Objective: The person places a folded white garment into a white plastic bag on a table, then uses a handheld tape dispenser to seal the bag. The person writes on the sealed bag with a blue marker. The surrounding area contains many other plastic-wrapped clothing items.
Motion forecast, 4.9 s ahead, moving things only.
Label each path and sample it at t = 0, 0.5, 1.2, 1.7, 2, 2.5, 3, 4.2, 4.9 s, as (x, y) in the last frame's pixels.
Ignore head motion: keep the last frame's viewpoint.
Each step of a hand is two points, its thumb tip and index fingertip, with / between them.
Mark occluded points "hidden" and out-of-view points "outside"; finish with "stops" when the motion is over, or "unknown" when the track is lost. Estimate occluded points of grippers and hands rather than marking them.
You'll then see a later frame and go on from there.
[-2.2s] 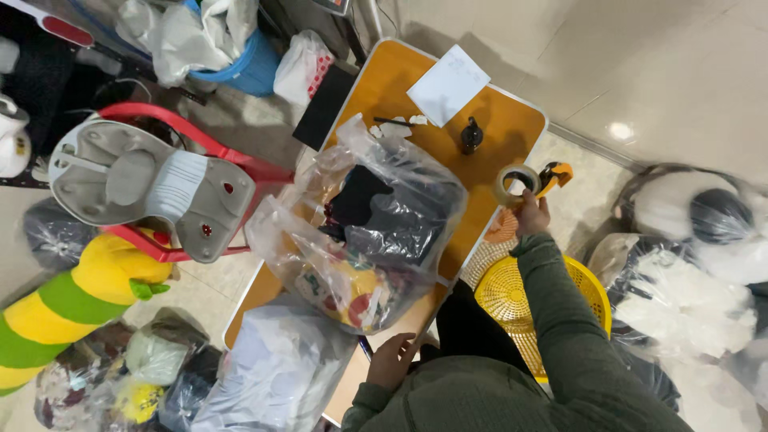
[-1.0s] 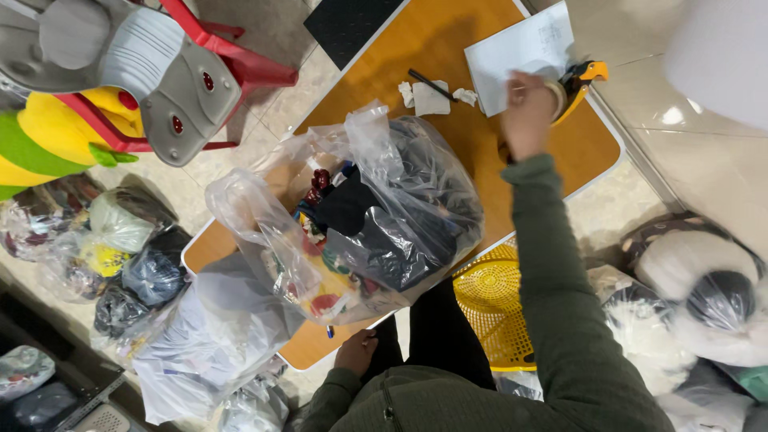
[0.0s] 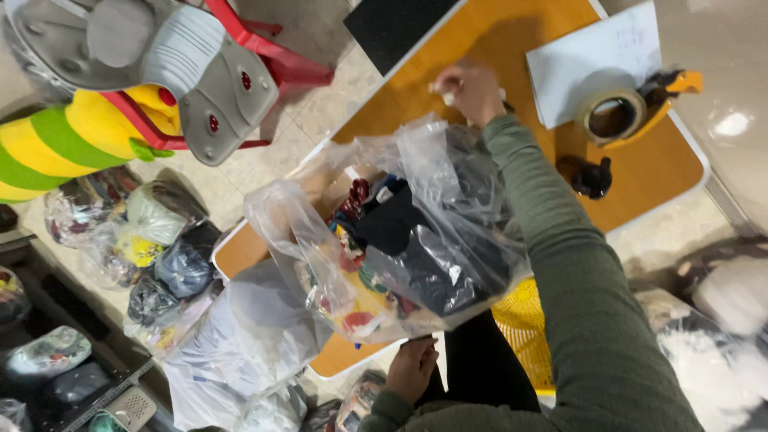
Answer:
white paper scraps: (449, 91) (453, 99) (506, 97) (571, 333) (566, 315) hidden hidden hidden hidden
white plastic bag with folded garment: (244, 346) (244, 346) (244, 346) (244, 346) (244, 346) (244, 346) (244, 346) (275, 370) (268, 368)
left hand: (435, 353)/(434, 339) (422, 365)/(421, 353) (432, 364)/(431, 352) (422, 412)/(423, 399) outside/(390, 420) outside/(403, 424) outside outside outside
right hand: (443, 82)/(441, 82) (459, 113)/(457, 109) (507, 128)/(512, 114) (596, 358)/(588, 346) (593, 345)/(590, 329) (521, 381)/(517, 367) (338, 404)/(343, 385) (278, 364)/(294, 345) (285, 368)/(281, 354)

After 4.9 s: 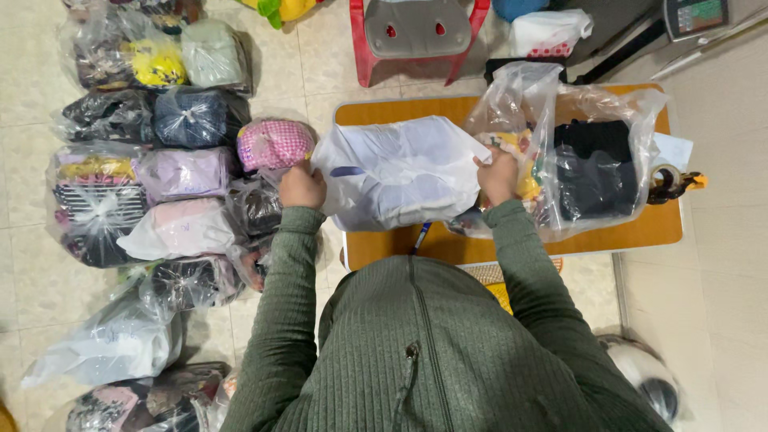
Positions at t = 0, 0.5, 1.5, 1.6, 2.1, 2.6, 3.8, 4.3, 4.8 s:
white plastic bag with folded garment: (398, 172) (399, 171) (401, 164) (403, 164) (410, 156) (428, 155) (431, 161) stops
blue marker: (421, 236) (421, 236) (421, 236) (421, 236) (421, 236) (421, 236) (421, 236) (446, 219) (448, 243)
left hand: (320, 170)/(310, 170) (384, 145)/(381, 118) (373, 152)/(360, 125) (375, 149)/(360, 120) (382, 159)/(368, 122) (424, 201)/(417, 164) (438, 240)/(433, 200) (412, 282)/(413, 257) (420, 277)/(420, 256)
right hand: (476, 158)/(484, 145) (401, 161)/(397, 140) (381, 171)/(393, 140) (380, 170)/(393, 138) (382, 192)/(395, 153) (426, 205)/(431, 163) (465, 256)/(460, 250) (432, 222)/(448, 235) (441, 244)/(445, 244)

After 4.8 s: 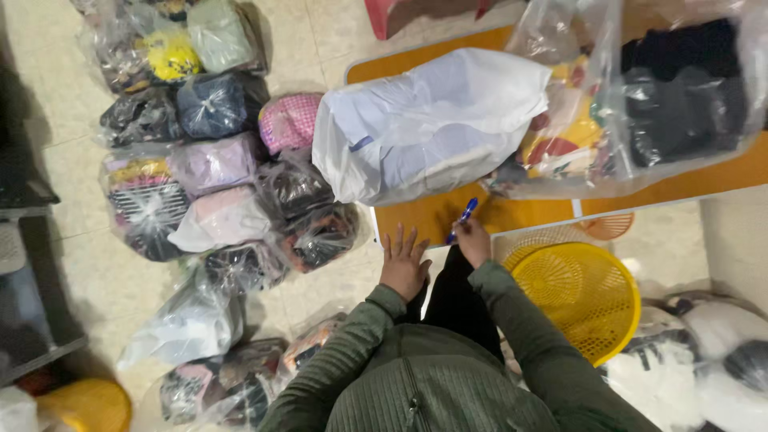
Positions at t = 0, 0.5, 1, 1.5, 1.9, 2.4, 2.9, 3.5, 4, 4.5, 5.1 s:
white plastic bag with folded garment: (426, 124) (426, 124) (426, 124) (426, 124) (426, 124) (426, 124) (426, 124) (436, 126) (420, 130) stops
blue marker: (462, 221) (455, 218) (450, 224) (488, 244) (487, 244) (721, 249) (579, 214) (482, 110) (456, 48) (449, 33) (424, 56)
blue marker cap: hidden (430, 242) (428, 255) (466, 265) (466, 267) (402, 278) (433, 270) (440, 229) (379, 97) (342, 89) (366, 78)
left hand: (429, 263)/(427, 240) (436, 249)/(422, 240) (434, 264)/(418, 257) (470, 279)/(449, 269) (471, 280)/(450, 273) (410, 282)/(399, 276) (440, 278)/(430, 265) (452, 238)/(434, 225) (384, 104)/(369, 91) (351, 100)/(335, 89) (387, 87)/(361, 82)
right hand: (454, 222)/(459, 222) (448, 227)/(443, 220) (452, 231)/(442, 220) (497, 239)/(476, 234) (502, 241)/(479, 241) (723, 250)/(698, 223) (571, 219)/(568, 210) (483, 140)/(476, 111) (460, 54)/(455, 47) (450, 45)/(440, 31) (411, 66)/(419, 54)

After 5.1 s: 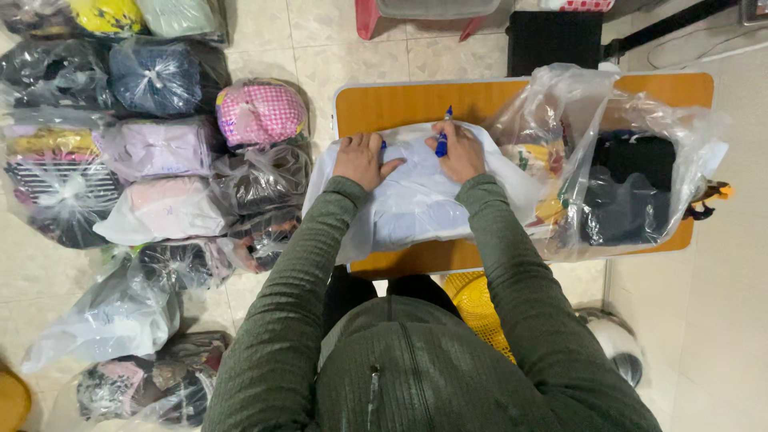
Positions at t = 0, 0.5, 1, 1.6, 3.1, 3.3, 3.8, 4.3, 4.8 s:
white plastic bag with folded garment: (414, 186) (420, 191) (424, 198) (427, 195) (426, 190) (427, 191) (426, 189) (426, 189) (420, 200)
blue marker: (444, 133) (441, 172) (459, 183) (461, 196) (434, 222) (435, 224) (417, 225) (415, 228) (431, 231)
blue marker cap: (382, 145) (393, 180) (399, 200) (398, 203) (405, 228) stops
left hand: (403, 163)/(375, 146) (409, 200)/(391, 170) (415, 221)/(393, 197) (420, 228)/(392, 204) (414, 241)/(397, 224) (414, 242)/(399, 225) (407, 240)/(399, 222) (407, 246)/(399, 228) (397, 243)/(397, 229)
right hand: (429, 142)/(440, 132) (422, 191)/(436, 174) (433, 204)/(454, 186) (429, 222)/(455, 197) (434, 237)/(431, 230) (436, 239)/(432, 229) (419, 243)/(413, 230) (419, 239)/(411, 231) (426, 244)/(426, 237)

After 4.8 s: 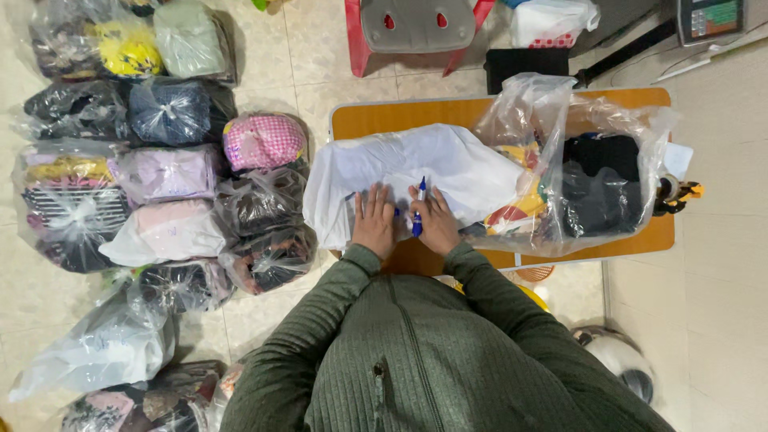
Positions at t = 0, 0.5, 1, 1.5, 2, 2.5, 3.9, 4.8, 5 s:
white plastic bag with folded garment: (408, 182) (406, 187) (402, 199) stops
blue marker: (419, 206) (449, 159) (430, 131) (430, 143) (433, 146) (437, 144) (455, 132) stops
blue marker cap: (396, 212) (388, 187) (382, 170) (380, 169) (382, 173) stops
left hand: (389, 222)/(388, 209) (398, 197)/(382, 184) (401, 177)/(379, 166) (400, 172)/(378, 163) (400, 175)/(378, 168) stops
right hand: (415, 220)/(415, 211) (446, 154)/(446, 150) (417, 122)/(430, 126) (418, 135)/(427, 138) (422, 138)/(429, 140) (424, 137)/(430, 138) (445, 121)/(451, 125) (447, 133)/(453, 132) (444, 132)/(451, 132)

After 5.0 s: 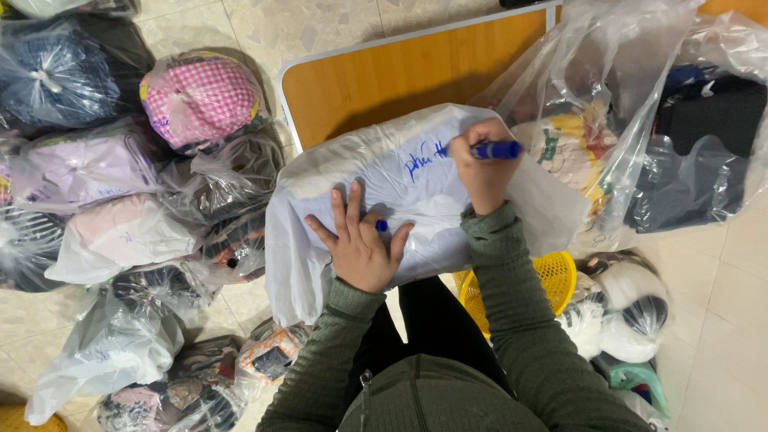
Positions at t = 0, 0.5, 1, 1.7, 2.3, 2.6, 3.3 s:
white plastic bag with folded garment: (402, 198) (400, 200) (397, 202) (392, 197) (406, 180) stops
blue marker: (484, 150) (501, 151) (502, 148) (514, 192) (488, 251) (506, 292) outside
blue marker cap: (382, 226) (382, 226) (380, 227) (379, 228) (425, 258) (458, 307) outside
left hand: (408, 224)/(377, 219) (408, 225)/(377, 220) (406, 227)/(376, 220) (403, 231)/(376, 220) (432, 264)/(422, 249) (473, 319)/(460, 302) outside
right hand: (466, 138)/(477, 143) (485, 132)/(495, 139) (486, 130)/(495, 137) (503, 162)/(515, 177) (467, 228)/(479, 240) (484, 269)/(489, 279) outside

